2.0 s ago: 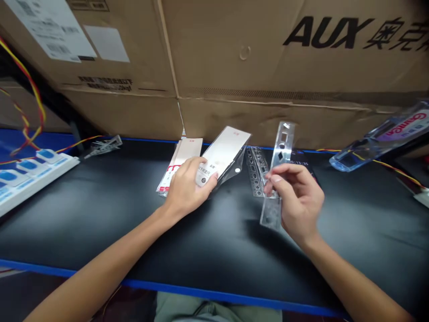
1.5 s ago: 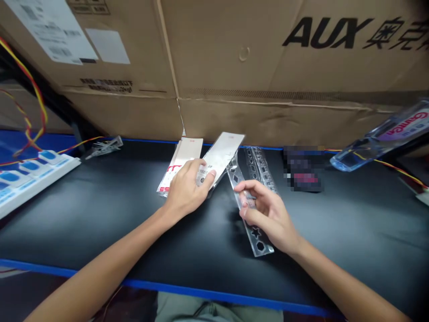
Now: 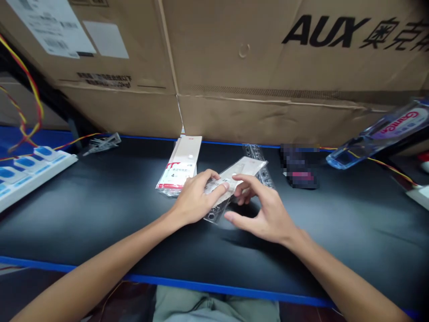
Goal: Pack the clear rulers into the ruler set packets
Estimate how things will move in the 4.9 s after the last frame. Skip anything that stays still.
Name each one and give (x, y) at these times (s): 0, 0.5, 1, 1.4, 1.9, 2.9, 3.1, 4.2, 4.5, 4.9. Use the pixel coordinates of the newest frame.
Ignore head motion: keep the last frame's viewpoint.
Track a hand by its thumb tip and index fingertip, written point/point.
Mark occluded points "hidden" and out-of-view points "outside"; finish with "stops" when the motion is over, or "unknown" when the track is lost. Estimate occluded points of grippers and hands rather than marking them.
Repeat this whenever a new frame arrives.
ruler set packet with card insert: (235, 177) (237, 177) (225, 176) (239, 173) (238, 180) (241, 181) (229, 175) (218, 176) stops
ruler set packet with card insert: (181, 165) (181, 165) (181, 165) (181, 165) (181, 165) (181, 165) (181, 165) (186, 165) (188, 165) (194, 168)
clear stencil ruler: (225, 202) (235, 185) (235, 174) (235, 165) (232, 168) (237, 169) (227, 167) (214, 168) stops
clear stencil ruler: (252, 168) (252, 168) (252, 168) (252, 168) (252, 168) (252, 168) (252, 168) (246, 180) (251, 185) (237, 186)
left hand: (226, 184)/(221, 183) (228, 187)/(221, 184) (219, 169)/(229, 174) (234, 199)/(223, 174) (232, 195)/(227, 178) (237, 217)/(239, 204) (230, 201)/(230, 196) (186, 160)/(177, 158) (189, 162)/(179, 157) (192, 156)/(188, 154)
right hand: (226, 216)/(231, 182) (225, 213)/(230, 196) (248, 196)/(257, 170) (248, 178)/(246, 170) (246, 178)/(239, 172) (255, 166)/(254, 163) (256, 169)/(257, 160) (250, 189)/(248, 186) (260, 183)/(254, 167) (247, 191)/(246, 183)

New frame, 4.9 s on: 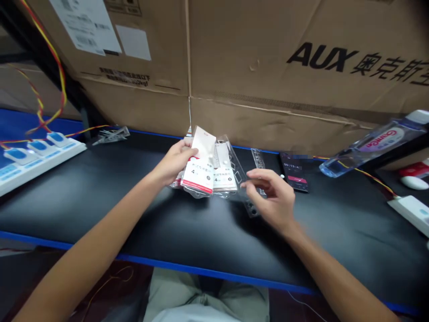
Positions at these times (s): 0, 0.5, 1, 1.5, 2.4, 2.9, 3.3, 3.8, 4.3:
ruler set packet with card insert: (200, 163) (211, 163) (212, 159) (210, 156) (225, 174) (241, 188) (242, 187) (236, 178) (235, 182)
clear stencil ruler: (241, 179) (236, 190) (235, 180) (230, 184) (236, 171) (237, 176) (238, 176) (231, 167) (235, 171)
left hand: (200, 152)/(196, 150) (208, 157)/(202, 153) (206, 153)/(203, 151) (204, 150)/(203, 147) (226, 168)/(223, 162) (239, 206)/(245, 178) (240, 207)/(245, 176) (233, 187)/(235, 173) (236, 193)/(235, 180)
right hand: (248, 186)/(248, 179) (239, 191)/(236, 181) (241, 186)/(240, 178) (236, 188)/(237, 181) (240, 180)/(249, 178) (237, 186)/(239, 178) (241, 187)/(240, 179) (255, 178)/(246, 171) (244, 184)/(236, 181)

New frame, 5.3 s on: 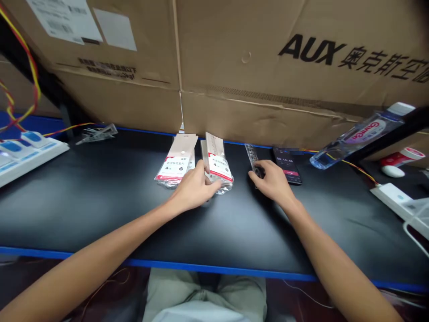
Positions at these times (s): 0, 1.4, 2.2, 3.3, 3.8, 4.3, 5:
ruler set packet with card insert: (178, 159) (192, 168) (194, 164) (203, 153) (197, 150) (210, 158) (216, 170)
clear stencil ruler: (253, 162) (248, 170) (245, 163) (241, 185) (240, 192) (236, 188) (218, 190)
left hand: (222, 182)/(210, 175) (204, 166)/(202, 170) (204, 172)/(197, 157) (206, 162)/(201, 154) (199, 156)/(198, 154) (210, 168)/(208, 162) (218, 173)/(212, 169)
right hand: (252, 171)/(252, 165) (254, 173)/(252, 169) (251, 168)/(251, 165) (238, 180)/(245, 178) (236, 183)/(244, 181) (234, 182)/(243, 184) (222, 220)/(220, 197)

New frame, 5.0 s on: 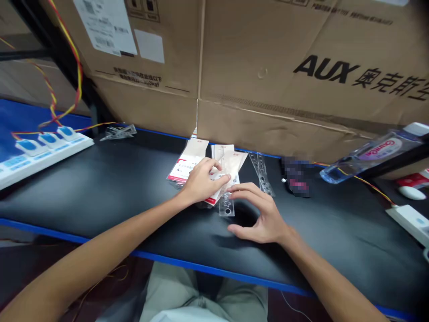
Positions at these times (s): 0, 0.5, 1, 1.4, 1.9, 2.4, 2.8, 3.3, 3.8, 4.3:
ruler set packet with card insert: (226, 174) (232, 180) (236, 179) (241, 187) (229, 170) stops
ruler set packet with card insert: (188, 161) (188, 161) (188, 161) (188, 161) (188, 161) (194, 164) (190, 162) (206, 157) (205, 152) (198, 148)
clear stencil ruler: (227, 193) (233, 180) (238, 167) (233, 174) (224, 162) hidden hidden hidden hidden hidden
clear stencil ruler: hidden hidden hidden hidden (258, 168) (257, 175) (264, 163) (238, 199) (237, 197) (236, 191)
left hand: (228, 177)/(222, 173) (233, 181)/(229, 179) (239, 186)/(231, 174) (234, 188)/(233, 178) (221, 180)/(223, 179) (201, 163)/(193, 152) (195, 161)/(185, 142) (203, 153)/(197, 142) (202, 147)/(196, 140) (197, 140)/(195, 136)
right hand: (229, 222)/(229, 200) (227, 214)/(223, 202) (251, 179)/(257, 174) (253, 177)/(261, 171) (258, 177)/(260, 171) (263, 182)/(264, 171) (263, 175)/(264, 168) (238, 201)/(235, 186) (235, 196)/(232, 185) (234, 194)/(232, 185)

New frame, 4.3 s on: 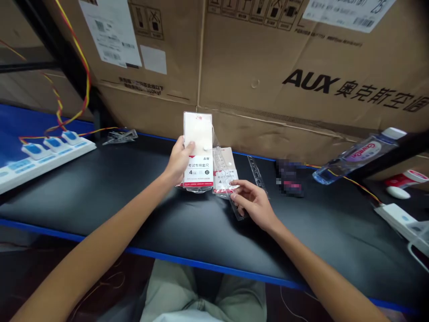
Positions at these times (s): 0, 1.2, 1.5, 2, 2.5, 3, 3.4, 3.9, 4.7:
ruler set packet with card insert: (198, 151) (202, 156) (209, 163) (218, 177) (219, 179) (224, 188) (219, 182) (237, 193) (223, 171)
clear stencil ruler: (233, 191) (232, 185) (229, 181) (230, 177) (228, 172) (233, 191) (221, 175) (237, 179) hidden
clear stencil ruler: (257, 174) (257, 174) (257, 174) (257, 174) (257, 174) (257, 174) (257, 174) (257, 180) (257, 185)
left hand: (197, 143)/(195, 140) (206, 149)/(202, 144) (216, 158)/(212, 149) (227, 171)/(223, 161) (225, 168)/(221, 161) (229, 172)/(232, 171) (229, 170)/(227, 174) (239, 190)/(237, 179) (200, 165)/(193, 157)
right hand: (231, 194)/(230, 185) (232, 193)/(230, 186) (231, 191)/(230, 186) (231, 191)/(232, 190) (234, 194)/(235, 189) (233, 202)/(227, 202) (253, 174)/(254, 176) (240, 185)/(237, 179) (257, 186)/(258, 177)

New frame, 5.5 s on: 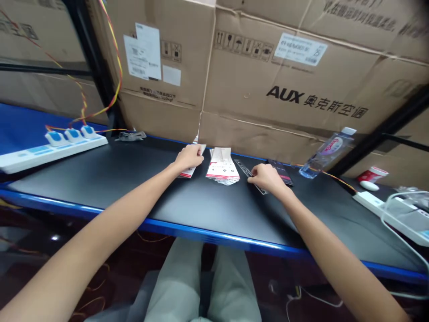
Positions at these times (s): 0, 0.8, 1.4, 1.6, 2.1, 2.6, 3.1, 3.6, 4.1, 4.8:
ruler set packet with card insert: (192, 162) (197, 163) (228, 165) (240, 168) (248, 164) (247, 159) (224, 153) (219, 155) (225, 158) (227, 161)
clear stencil ruler: (250, 177) (255, 232) (241, 155) (249, 163) (257, 164) (256, 171) (235, 168) (230, 174) (234, 167) (229, 167)
left hand: (201, 159)/(199, 157) (201, 148)/(202, 144) (241, 174)/(246, 173) (242, 186)/(249, 183) (244, 184)/(234, 164) (233, 177)/(231, 158) (223, 169)/(219, 158) (220, 163)/(211, 152) (226, 172)/(219, 162) (229, 172)/(222, 167)
right hand: (251, 180)/(252, 178) (270, 261)/(256, 237) (239, 161)/(236, 164) (242, 167)/(242, 167) (252, 167)/(255, 165) (246, 170)/(252, 167) (235, 194)/(234, 171) (235, 207)/(227, 177) (237, 182)/(239, 169) (236, 187)/(236, 175)

